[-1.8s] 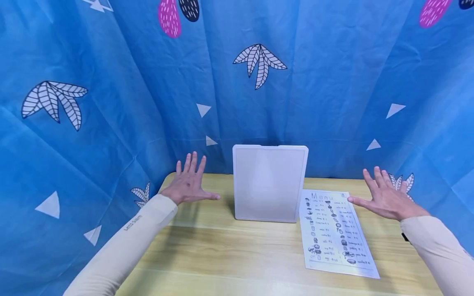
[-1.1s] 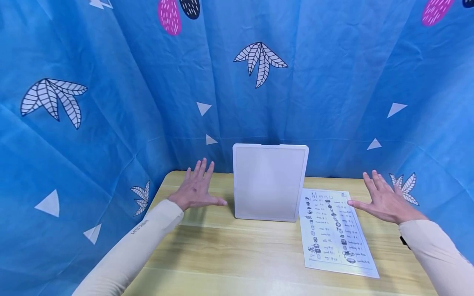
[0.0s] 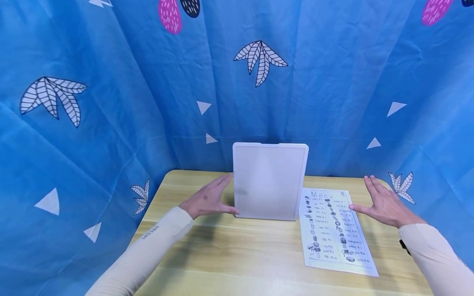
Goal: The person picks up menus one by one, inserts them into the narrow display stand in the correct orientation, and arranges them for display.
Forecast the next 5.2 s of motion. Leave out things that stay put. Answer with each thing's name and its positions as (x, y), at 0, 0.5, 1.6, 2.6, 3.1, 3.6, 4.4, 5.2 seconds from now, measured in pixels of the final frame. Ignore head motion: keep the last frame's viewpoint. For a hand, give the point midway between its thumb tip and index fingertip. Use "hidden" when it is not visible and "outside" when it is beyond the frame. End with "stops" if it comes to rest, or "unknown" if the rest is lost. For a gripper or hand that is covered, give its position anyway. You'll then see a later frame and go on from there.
left hand: (234, 193) (243, 194) (256, 201) (271, 208) (280, 212) (286, 215) (292, 221) (298, 226)
right hand: (357, 191) (357, 193) (357, 196) (357, 202) (354, 204) (353, 207) (353, 209) (352, 211)

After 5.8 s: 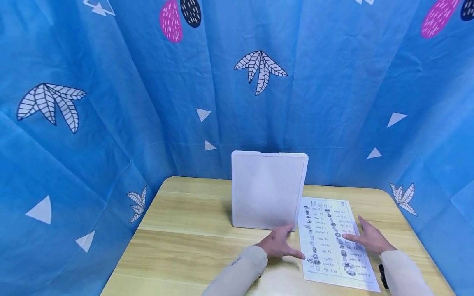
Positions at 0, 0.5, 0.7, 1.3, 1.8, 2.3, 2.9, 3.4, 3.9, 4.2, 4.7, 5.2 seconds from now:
white paper menu sheet: (331, 238) (331, 238) (329, 238) (324, 240) (324, 239) (322, 237) (325, 231) (326, 231) (325, 234) (324, 235) (325, 232) (325, 227)
right hand: (351, 226) (349, 226) (348, 226) (345, 224) (343, 223) (342, 222) (339, 223) (331, 229) (336, 233) (351, 228) (345, 230) (337, 224)

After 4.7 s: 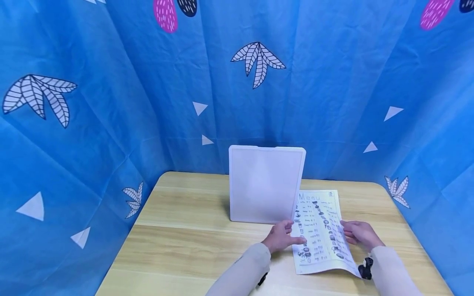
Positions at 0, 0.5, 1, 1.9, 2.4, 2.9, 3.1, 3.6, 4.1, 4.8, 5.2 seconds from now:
white paper menu sheet: (322, 226) (322, 221) (319, 219) (322, 206) (332, 199) (337, 193) (337, 190) (332, 181) (329, 183) (318, 179) (313, 177)
left hand: (298, 232) (302, 234) (305, 233) (315, 220) (300, 212) (301, 205) (302, 201) (296, 194) (288, 195) (279, 186) (273, 185)
right hand: (342, 224) (333, 218) (321, 220) (322, 215) (330, 208) (335, 209) (334, 208) (332, 204) (334, 200) (339, 199) (338, 193)

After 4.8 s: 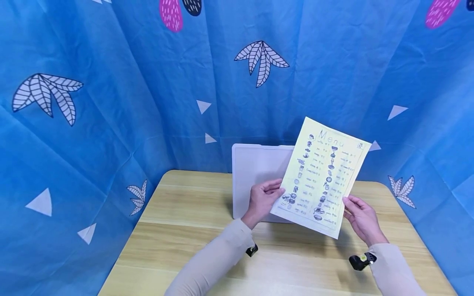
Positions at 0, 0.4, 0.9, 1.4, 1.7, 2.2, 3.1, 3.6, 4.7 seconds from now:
white paper menu sheet: (321, 178) (316, 176) (317, 178) (319, 176) (317, 175) (316, 172) (313, 166) (311, 167) (309, 159)
left hand: (281, 185) (276, 184) (275, 184) (274, 183) (272, 181) (269, 177) (264, 171) (261, 169) (259, 162)
right hand: (342, 199) (341, 193) (353, 171) (355, 165) (354, 164) (354, 161) (353, 155) (353, 154) (353, 148)

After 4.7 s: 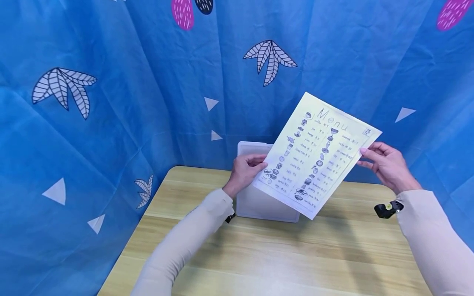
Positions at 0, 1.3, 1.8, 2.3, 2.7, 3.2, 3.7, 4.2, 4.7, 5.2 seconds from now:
white paper menu sheet: (315, 158) (311, 143) (309, 135) (306, 127) (303, 119) (303, 118) (303, 111) (302, 105) (301, 99) (299, 92)
left hand: (265, 160) (259, 145) (256, 140) (252, 134) (249, 129) (249, 128) (247, 123) (246, 117) (244, 113) (241, 106)
right hand: (358, 147) (357, 136) (356, 126) (355, 119) (352, 108) (352, 107) (352, 101) (351, 94) (352, 89) (351, 79)

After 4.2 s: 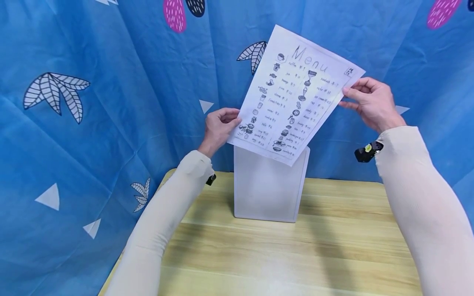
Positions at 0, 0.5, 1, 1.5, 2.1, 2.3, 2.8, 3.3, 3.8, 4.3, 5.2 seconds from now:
white paper menu sheet: (293, 99) (292, 93) (289, 86) (285, 78) (285, 77) (285, 78) (287, 81) (285, 85) (285, 87) (284, 90) (284, 94)
left hand: (238, 114) (236, 110) (233, 103) (228, 96) (228, 96) (228, 97) (230, 102) (232, 110) unknown
right hand: (341, 85) (342, 80) (340, 71) (336, 64) (337, 64) (336, 64) (336, 65) (335, 66) stops

